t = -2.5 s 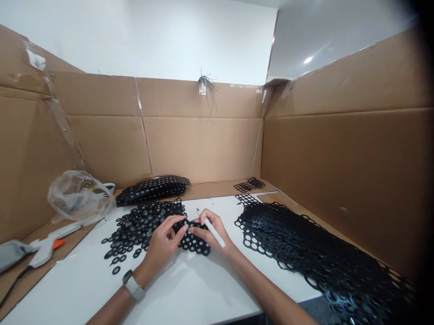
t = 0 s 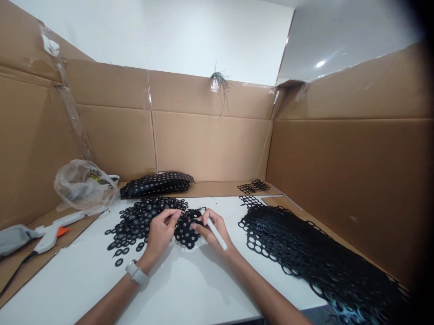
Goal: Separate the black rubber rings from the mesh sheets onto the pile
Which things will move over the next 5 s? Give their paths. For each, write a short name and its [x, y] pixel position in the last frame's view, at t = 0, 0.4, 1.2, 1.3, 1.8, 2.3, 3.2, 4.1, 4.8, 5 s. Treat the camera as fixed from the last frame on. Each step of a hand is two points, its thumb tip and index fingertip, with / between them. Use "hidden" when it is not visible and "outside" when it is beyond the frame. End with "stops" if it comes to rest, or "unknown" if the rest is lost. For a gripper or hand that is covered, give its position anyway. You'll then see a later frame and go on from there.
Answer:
black rubber ring mesh sheet: [187, 228] [191, 226] [194, 228] [192, 230] [192, 224] [197, 221] [198, 224] [213, 248] [216, 248] [213, 244]
white pen-shaped craft knife: [216, 233] [219, 229] [221, 232] [219, 232] [220, 228] [221, 227] [222, 222] [261, 261] [264, 269] [257, 271]
left hand: [183, 211]/[183, 213] [159, 202]/[158, 203] [191, 222]/[195, 218] [191, 221]/[193, 225] [169, 207]/[169, 204] [192, 224]/[197, 218] [164, 207]/[162, 205] [195, 221]/[202, 218] [192, 227]/[194, 217] [192, 227]/[192, 218]
right hand: [194, 225]/[207, 224] [199, 223]/[210, 223] [196, 224]/[210, 224] [195, 225]/[209, 224] [197, 223]/[210, 221] [197, 225]/[210, 220] [210, 221]/[215, 217] [242, 251]/[246, 249] [249, 255]/[256, 255] [244, 260]/[250, 258]

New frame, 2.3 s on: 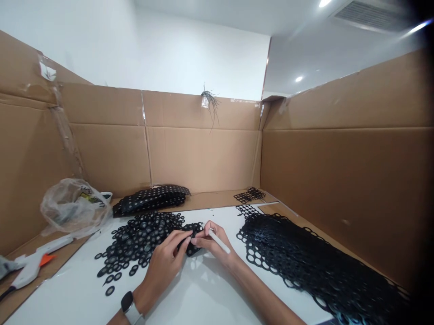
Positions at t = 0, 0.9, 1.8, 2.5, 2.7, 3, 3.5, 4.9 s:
black rubber ring mesh sheet: [194, 237] [195, 239] [212, 265] [215, 265] [212, 260] [214, 261] [225, 271] [221, 272]
white pen-shaped craft knife: [218, 241] [219, 235] [260, 275] [265, 284] [258, 287] [259, 285] [272, 280] [217, 234]
left hand: [189, 241]/[194, 233] [159, 223]/[157, 222] [192, 236]/[199, 232] [190, 244]/[191, 232] [189, 243]/[189, 233] [188, 241]/[188, 232] [183, 237]/[183, 229] [193, 236]/[193, 228]
right hand: [193, 240]/[207, 234] [207, 235]/[212, 231] [241, 266]/[245, 264] [249, 270]/[255, 269] [244, 276]/[250, 273] [250, 281]/[253, 272] [256, 267]/[263, 266] [200, 235]/[204, 231]

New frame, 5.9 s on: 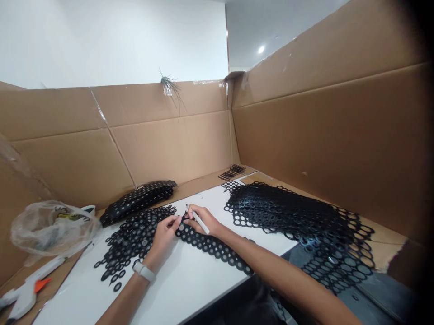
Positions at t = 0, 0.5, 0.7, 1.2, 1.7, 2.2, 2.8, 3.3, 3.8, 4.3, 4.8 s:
black rubber ring mesh sheet: [211, 245] [211, 245] [214, 244] [213, 246] [212, 248] [209, 246] [210, 245] [205, 243] [206, 241] [205, 240] [204, 237]
left hand: [181, 218]/[181, 217] [147, 212]/[145, 211] [159, 216]/[157, 213] [183, 224]/[181, 222] [185, 226]/[182, 225] [161, 216]/[159, 213] [186, 224]/[184, 224] [175, 216]/[173, 215] [164, 214]/[161, 210] [183, 222]/[182, 223] [163, 214]/[160, 209]
right hand: [186, 221]/[191, 219] [187, 221]/[191, 218] [189, 221]/[192, 219] [185, 224]/[191, 222] [187, 229]/[194, 227] [186, 226]/[192, 225] [187, 229]/[195, 222] [185, 226]/[191, 222] [190, 225]/[193, 224] [190, 226]/[193, 225] [189, 220]/[194, 219]

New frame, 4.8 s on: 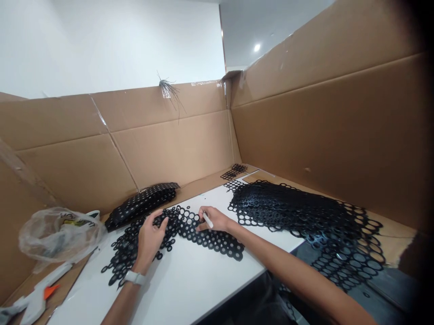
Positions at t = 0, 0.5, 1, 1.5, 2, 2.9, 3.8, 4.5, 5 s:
left hand: [167, 217]/[164, 211] [182, 221]/[183, 226] [182, 222]/[181, 223] [181, 219]/[178, 215] [190, 222]/[189, 217] [189, 221]/[189, 219] [179, 217]/[176, 213] [188, 220]/[186, 216] [181, 217]/[181, 218]
right hand: [194, 221]/[198, 220] [191, 230]/[199, 225] [195, 236]/[200, 226] [192, 222]/[196, 221] [193, 227]/[197, 219] stops

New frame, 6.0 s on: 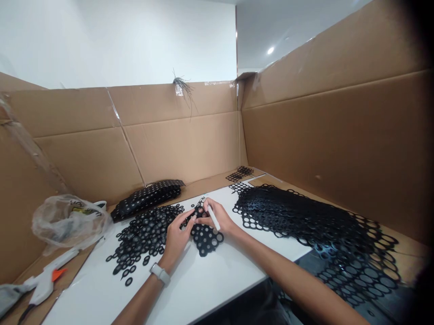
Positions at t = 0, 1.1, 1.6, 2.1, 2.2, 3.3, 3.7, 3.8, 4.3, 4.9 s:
black rubber ring mesh sheet: [205, 236] [202, 236] [202, 230] [199, 229] [198, 229] [196, 231] [198, 229] [198, 231] [197, 228] [197, 226]
white pen-shaped craft knife: [213, 217] [209, 226] [210, 215] [210, 223] [209, 224] [212, 219] stops
left hand: [195, 217]/[194, 211] [178, 213]/[178, 214] [191, 215]/[189, 211] [188, 215]/[188, 214] [186, 214]/[185, 214] [183, 214]/[183, 215] [178, 213]/[176, 211] [184, 214]/[181, 211] [196, 220]/[194, 217] [171, 211]/[169, 210]
right hand: [198, 221]/[206, 211] [197, 227]/[201, 222] [199, 219]/[206, 211] [204, 224]/[203, 218] [205, 225]/[202, 218] [197, 224]/[204, 217] [201, 226]/[206, 218] [200, 227]/[205, 220] [200, 226]/[205, 218] [204, 226]/[207, 220]

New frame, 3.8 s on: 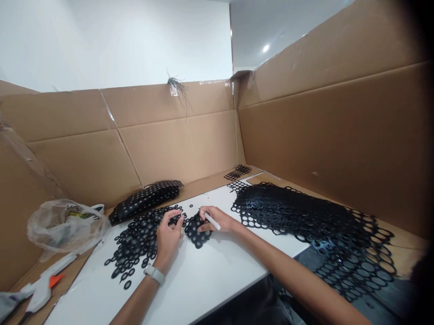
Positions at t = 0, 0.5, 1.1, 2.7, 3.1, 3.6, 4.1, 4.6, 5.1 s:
black rubber ring mesh sheet: [197, 231] [196, 229] [196, 227] [191, 233] [211, 256] [237, 265] [238, 258] stops
white pen-shaped craft knife: [212, 220] [211, 220] [212, 220] [215, 236] [260, 280] [313, 295] [252, 236] [222, 207] [222, 209]
left hand: [182, 215]/[179, 212] [194, 221]/[192, 218] [169, 213]/[168, 211] [167, 212]/[165, 212] [169, 217]/[167, 213] [199, 228]/[200, 222] [207, 231]/[208, 222] [199, 227]/[200, 223] [207, 232]/[209, 222]
right hand: [198, 228]/[203, 221] [198, 227]/[203, 218] [202, 226]/[206, 220] [190, 241]/[204, 233] [221, 280]/[239, 270] [275, 285]/[286, 284] unknown

